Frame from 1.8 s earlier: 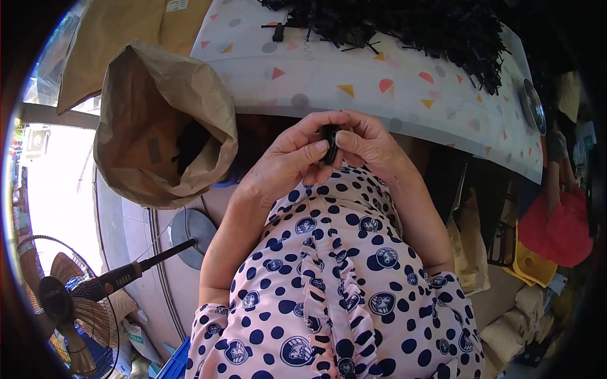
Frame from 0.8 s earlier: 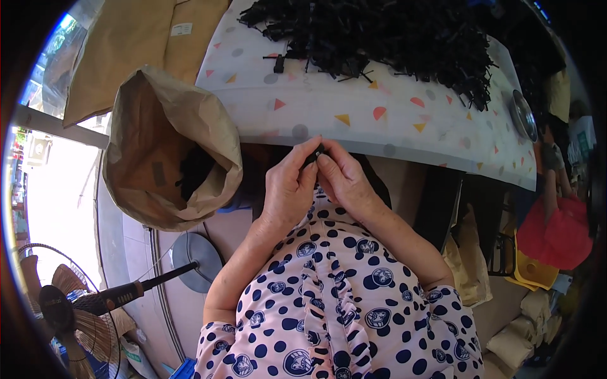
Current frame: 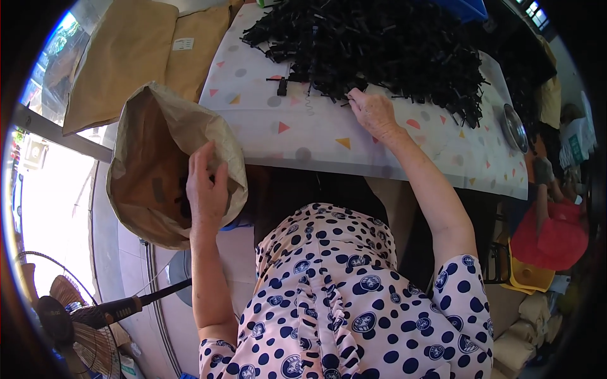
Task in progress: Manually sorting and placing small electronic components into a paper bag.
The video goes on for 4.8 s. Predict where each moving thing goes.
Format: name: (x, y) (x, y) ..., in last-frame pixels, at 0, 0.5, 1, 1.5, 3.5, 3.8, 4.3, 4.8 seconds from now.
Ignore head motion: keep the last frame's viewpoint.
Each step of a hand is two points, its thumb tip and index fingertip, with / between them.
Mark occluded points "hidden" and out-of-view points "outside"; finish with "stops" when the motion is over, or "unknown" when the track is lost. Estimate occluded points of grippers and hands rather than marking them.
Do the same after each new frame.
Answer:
small black plastic part: (357, 85) (315, 151) (310, 172) (312, 175) (287, 175) hidden hidden hidden
small black plastic part: hidden hidden hidden hidden hidden hidden (360, 88) (323, 156)
thin metal trimming blade: (335, 166) (343, 160) (321, 176) hidden hidden (363, 101) hidden hidden
left hand: (218, 166)/(208, 142) (324, 162)/(317, 133) (323, 180)/(316, 163) (311, 181)/(310, 165) (281, 182)/(285, 160) (198, 179)/(193, 161) (270, 161)/(266, 140) (309, 160)/(318, 142)
right hand: (353, 102)/(353, 97) (335, 167)/(336, 165) (328, 176)/(324, 175) (317, 177)/(313, 174) (297, 169)/(290, 162) (365, 107)/(363, 95) (371, 104)/(370, 102) (329, 182)/(325, 180)

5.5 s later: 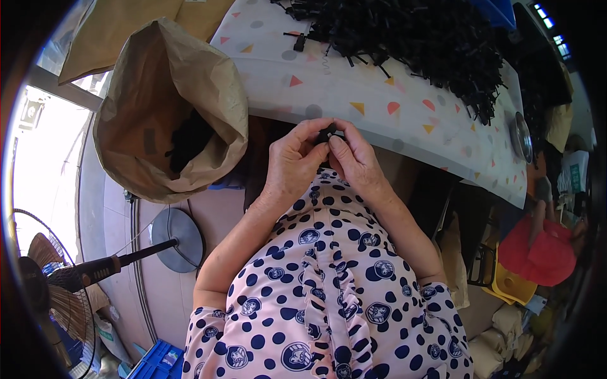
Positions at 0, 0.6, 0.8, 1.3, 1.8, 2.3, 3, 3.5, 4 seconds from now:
small black plastic part: (325, 134) (310, 117) (308, 119) (330, 140) (313, 141) (297, 138) hidden hidden hidden
small black plastic part: hidden hidden hidden hidden hidden hidden (393, 53) (343, 115) (330, 132)
thin metal trimming blade: (332, 135) (326, 143) (352, 131) (351, 130) (322, 144) (307, 135) (409, 69) (364, 130) (349, 144)
left hand: (326, 147)/(330, 123) (312, 128)/(308, 106) (303, 120)/(304, 99) (329, 148)/(331, 122) (318, 154)/(317, 133) (303, 147)/(298, 129) (245, 118)/(242, 103) (344, 112)/(350, 104) (335, 141)/(335, 121)
right hand: (332, 140)/(325, 126) (333, 132)/(325, 121) (338, 136)/(331, 132) (340, 141)/(335, 142) (327, 147)/(320, 150) (310, 138)/(304, 139) (402, 76)/(400, 81) (358, 139)/(363, 140) (348, 149)/(349, 145)

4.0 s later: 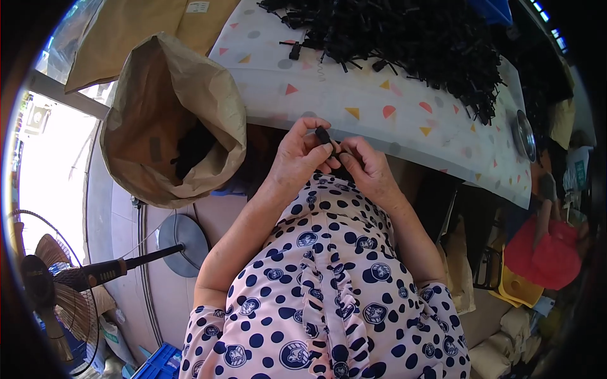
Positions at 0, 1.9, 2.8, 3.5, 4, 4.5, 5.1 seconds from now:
small black plastic part: (324, 137) (330, 168) (326, 151) (319, 149) (325, 143) stops
thin metal trimming blade: (343, 149) (344, 149) (333, 152) stops
left hand: (328, 146)/(329, 127) (328, 160)/(336, 151) (323, 160)/(328, 140) (315, 159)/(325, 137) (326, 153)/(326, 132) (326, 157)/(328, 136) (325, 156)/(331, 136)
right hand: (343, 154)/(344, 150) (340, 156)/(331, 156) (338, 154)/(326, 142) (327, 149)/(316, 138) (336, 146)/(320, 138) stops

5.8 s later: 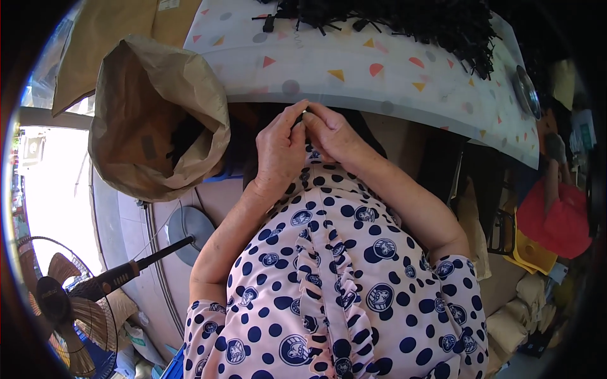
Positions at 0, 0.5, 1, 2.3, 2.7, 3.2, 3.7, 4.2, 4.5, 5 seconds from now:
small black plastic part: (303, 114) (308, 99) (280, 95) hidden hidden hidden hidden hidden hidden hidden
small black plastic part: (359, 25) (359, 25) (359, 25) (305, 76) (297, 80) (293, 78) (288, 65) (293, 64) (307, 68) (292, 67)
thin metal trimming blade: (318, 108) (316, 101) (320, 96) (337, 63) (309, 69) (300, 70) (304, 52) (332, 38) (324, 40) (297, 55)
left hand: (298, 124)/(305, 103) (308, 109)/(308, 87) (278, 106)/(276, 86) (312, 87)/(312, 51) (303, 85)/(299, 55) (300, 84)/(297, 65) (294, 55)/(289, 39) (290, 42)/(300, 35) (304, 48)/(317, 42) (287, 62)/(289, 43)
right hand: (305, 112)/(295, 114) (318, 102)/(302, 99) (321, 96)/(313, 84) (327, 67)/(330, 81) (313, 62)/(313, 74) (304, 69)/(302, 74) (307, 50)/(298, 53) (318, 42)/(311, 46) (315, 50)/(306, 55) (302, 50)/(287, 55)

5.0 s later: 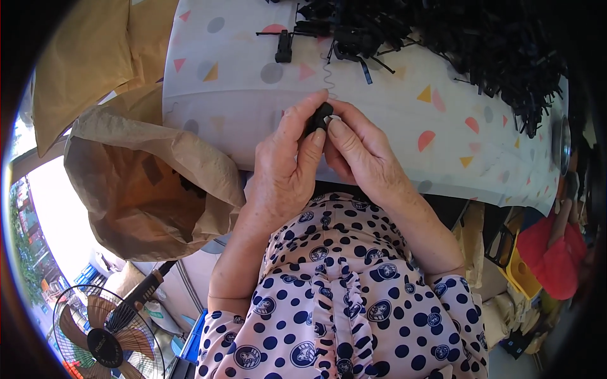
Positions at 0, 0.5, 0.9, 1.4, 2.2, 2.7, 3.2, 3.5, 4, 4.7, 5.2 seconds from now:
small black plastic part: (319, 119) (301, 115) (261, 126) (276, 160) (323, 184) (299, 178) (296, 169) (294, 165) (291, 165) (290, 162) (288, 160)
small black plastic part: (284, 46) (284, 46) (283, 50) (317, 86) (345, 149) (331, 136) (335, 144) (321, 131) (313, 128) (321, 111) (294, 109)
thin metal trimming blade: (329, 120) (307, 115) (317, 108) (329, 98) hidden hidden hidden hidden (316, 130) (322, 121) (357, 109)
left hand: (315, 130)/(318, 94) (301, 125)/(303, 93) (257, 118)/(261, 103) (265, 114)/(289, 115) (324, 142)/(339, 130) (299, 135)/(312, 135) (326, 151)/(324, 140) (321, 146)/(319, 121) (313, 140)/(313, 117) (311, 129)/(322, 105) (284, 110)/(280, 85)
right hand: (336, 120)/(314, 111) (307, 117)/(295, 99) (282, 77)/(286, 59) (339, 100)/(325, 75) (362, 155)/(360, 145) (343, 138)/(336, 121) (342, 150)/(329, 130) (340, 138)/(326, 115) (322, 130)/(309, 108) (323, 125)/(313, 102) (334, 123)/(328, 114)

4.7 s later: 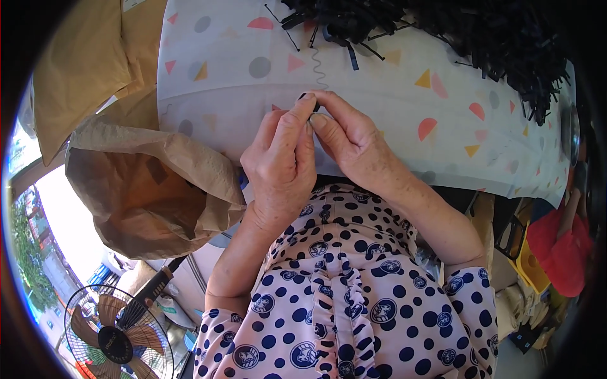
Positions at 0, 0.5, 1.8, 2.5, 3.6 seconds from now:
small black plastic part: (311, 104) (279, 105) (276, 129) hidden hidden
small black plastic part: hidden hidden hidden (326, 62) (303, 114)
thin metal trimming blade: (314, 115) (348, 100) (286, 125) (363, 61) (315, 114)
left hand: (303, 124)/(311, 98) (271, 107)/(267, 81) (290, 138)/(276, 116) (183, 183)/(148, 164) (318, 130)/(306, 95)
right hand: (314, 119)/(303, 96) (324, 116)/(318, 108) (290, 128)/(287, 130) (356, 65)/(378, 71) (322, 119)/(322, 120)

